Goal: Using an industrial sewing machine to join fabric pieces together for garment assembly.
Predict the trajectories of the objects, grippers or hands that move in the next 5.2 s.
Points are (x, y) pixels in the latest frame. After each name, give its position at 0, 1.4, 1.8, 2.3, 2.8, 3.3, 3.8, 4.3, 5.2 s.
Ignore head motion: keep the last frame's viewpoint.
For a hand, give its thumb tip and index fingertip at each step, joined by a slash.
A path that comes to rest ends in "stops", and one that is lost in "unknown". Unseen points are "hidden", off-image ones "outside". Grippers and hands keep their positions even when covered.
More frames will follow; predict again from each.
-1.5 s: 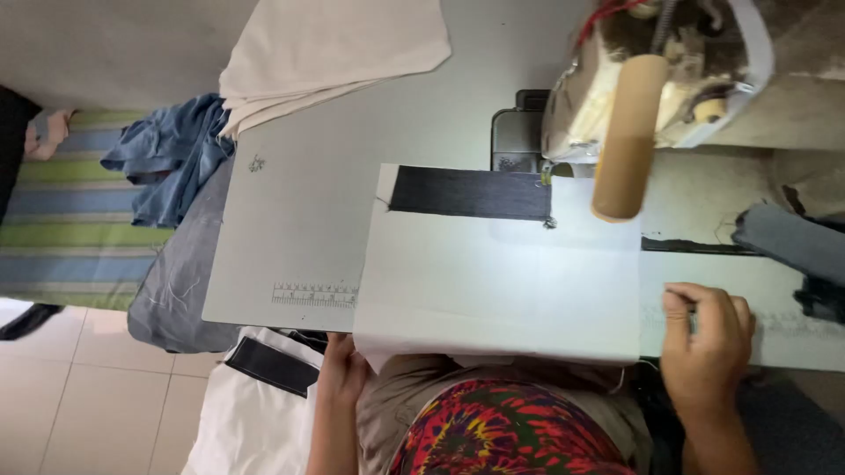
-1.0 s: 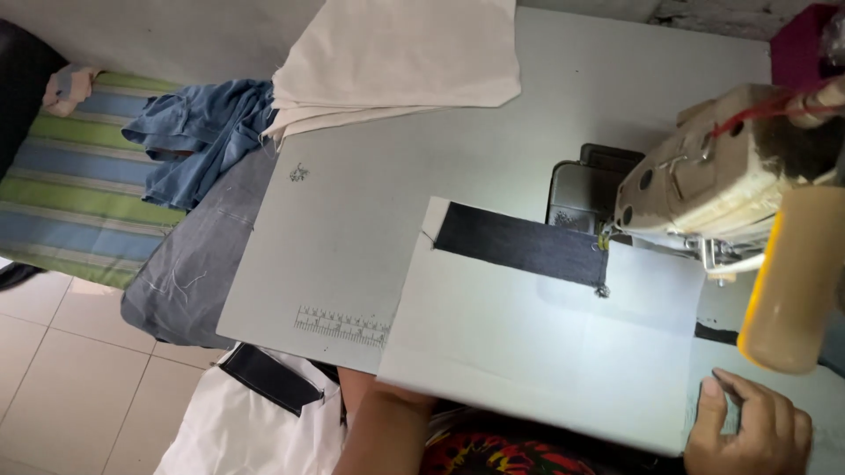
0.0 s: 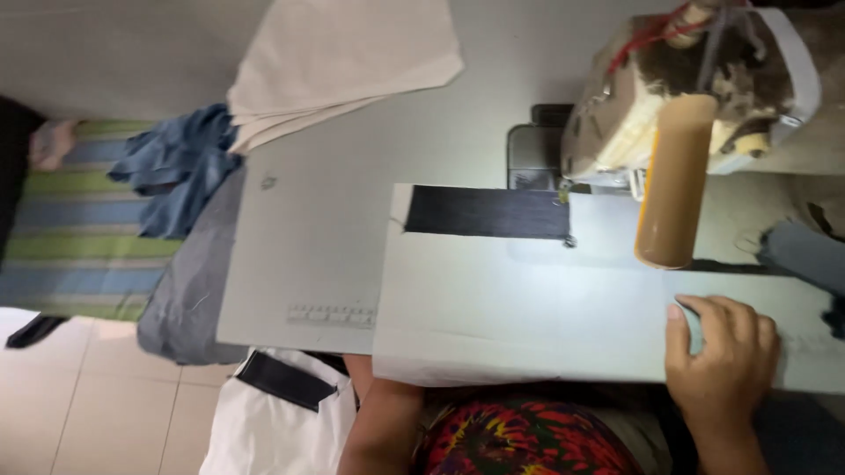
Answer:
white fabric panel with denim strip: (522, 290) (525, 295) (528, 296) (536, 302) (694, 294) (692, 301) (701, 279) (694, 246) (675, 212)
left hand: (390, 416)/(396, 416) (542, 263)/(557, 233) (543, 242)/(556, 217) (546, 227)/(555, 187) (557, 275)/(556, 227) (563, 298)/(566, 239) (553, 288)/(568, 246) (533, 266)/(547, 258) (550, 171)/(565, 136)
right hand: (678, 303)/(684, 300) (680, 336)/(676, 333) (589, 413)/(597, 367) (587, 423)/(578, 402) (660, 341)/(656, 295) (581, 361)/(573, 324) (583, 326)/(565, 299) (591, 277)/(566, 260) (710, 265)/(705, 254)

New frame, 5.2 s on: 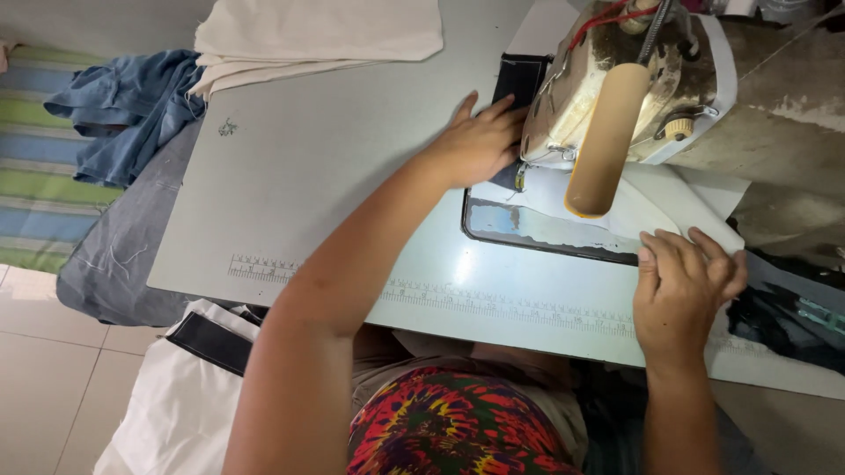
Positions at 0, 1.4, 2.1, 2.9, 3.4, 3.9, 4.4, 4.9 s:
white fabric panel with denim strip: (621, 191) (493, 110) (466, 93) (480, 80) stops
white fabric panel: hidden hidden hidden (338, 10) (349, 7) (324, 133) (445, 385) (455, 309)
left hand: (516, 150)/(534, 120) (473, 173)/(459, 136) (481, 211)/(512, 193) outside outside (348, 204)/(353, 222) (485, 375)/(501, 338) (423, 296)/(438, 257)
right hand: (645, 249)/(642, 240) (670, 251)/(664, 246) (628, 285)/(627, 286) (633, 276)/(624, 274) (636, 293)/(627, 285) (622, 286)/(622, 281) (602, 349)/(579, 317) (559, 352)/(560, 335)

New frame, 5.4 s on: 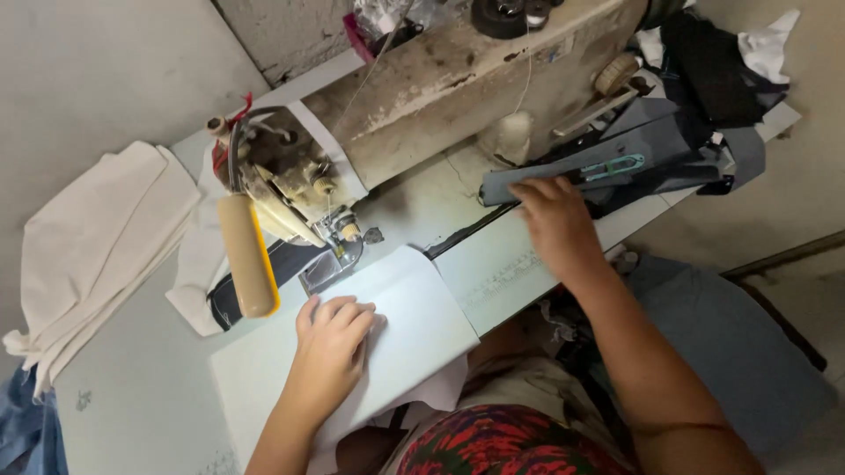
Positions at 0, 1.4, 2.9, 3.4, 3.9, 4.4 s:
white fabric panel: (350, 363) (358, 346) (293, 372) (292, 361) (297, 371) (461, 285)
dark denim strip: (574, 169) (340, 274) (237, 303) (230, 289) (231, 281) (309, 328)
left hand: (359, 336)/(374, 327) (331, 287)/(324, 278) (337, 301)/(338, 263) (327, 279)/(327, 244) (323, 273)/(323, 237) (349, 302)/(337, 263)
right hand: (519, 210)/(513, 182) (423, 261)/(413, 252) (388, 262)/(350, 261) (429, 406)/(424, 382) (379, 467)/(374, 439) unknown

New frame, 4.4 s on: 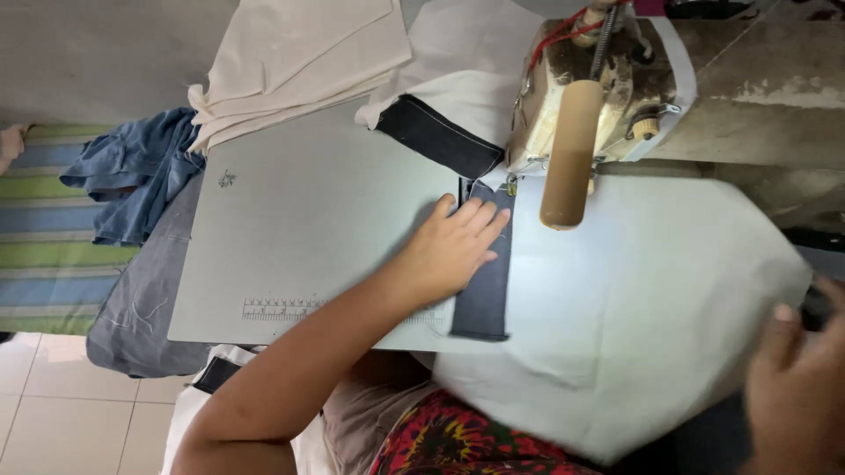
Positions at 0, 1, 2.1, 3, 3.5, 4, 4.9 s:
white fabric panel: (621, 310) (629, 274) (628, 253) (613, 239) (614, 232) (467, 123) (448, 100)
dark denim strip: (485, 261) (491, 263) (494, 197) (497, 146) (501, 135) (452, 205) (486, 193)
left hand: (493, 252)/(505, 211) (505, 273)/(514, 222) (479, 251)/(505, 251) (479, 190)/(500, 193) (517, 156)/(521, 138) (469, 236)/(499, 221) (484, 200)/(494, 176)

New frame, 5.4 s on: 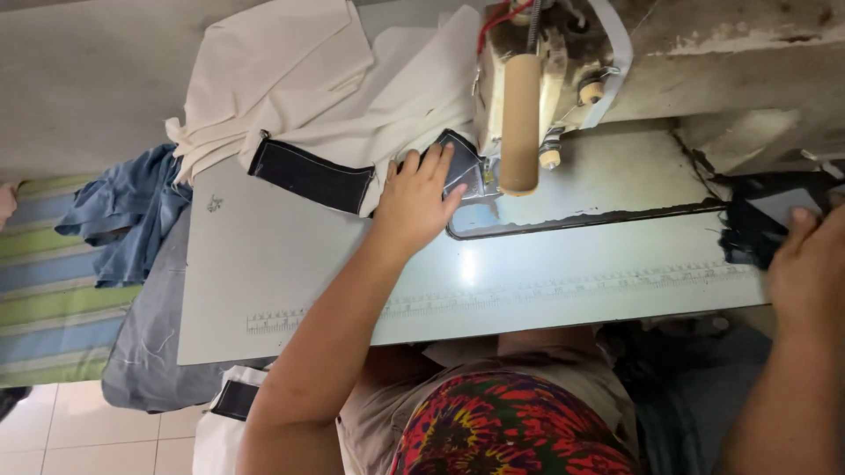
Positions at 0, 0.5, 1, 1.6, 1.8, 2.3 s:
white fabric panel with denim strip: (343, 132) (343, 132) (343, 132) (343, 132) (343, 132) (392, 122)
white fabric panel: (429, 99) (424, 102) (409, 122) (416, 215) (441, 238) (382, 368)
dark denim strip: (449, 169) (448, 162) (444, 174) (376, 293) (359, 313) (348, 267)
teal thread snips: (682, 213) (595, 218) (518, 223) (488, 231) (334, 254) (404, 150)
left hand: (462, 186)/(447, 143) (456, 188)/(449, 143) (459, 196)/(432, 181) (407, 248)/(397, 263) (438, 294)/(424, 267) (385, 277)/(376, 275)

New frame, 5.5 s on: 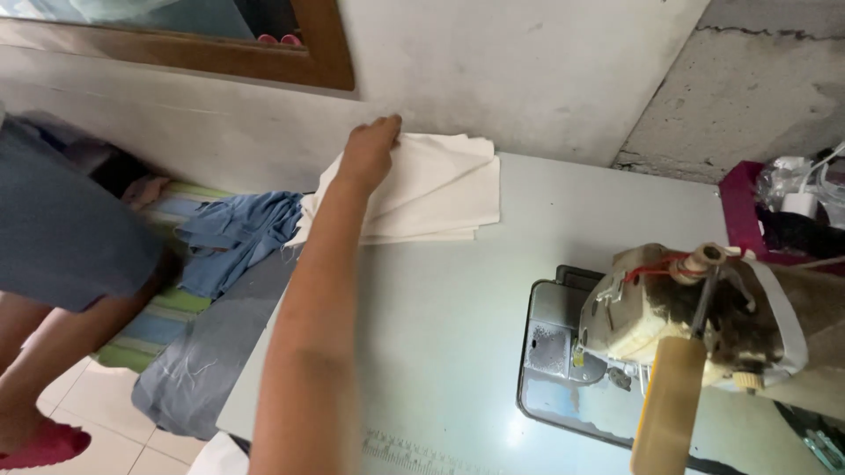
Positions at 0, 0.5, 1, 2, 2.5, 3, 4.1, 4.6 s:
white fabric panel: (416, 182) outside outside (476, 462) (474, 433) (474, 433) outside (506, 474)
dark denim strip: hidden hidden hidden outside outside outside (484, 404) (488, 402)
left hand: (393, 151)/(397, 143) (456, 473)/(482, 430) outside outside/(570, 449) outside/(632, 454) outside (400, 389)/(383, 377) (407, 388)/(390, 377)

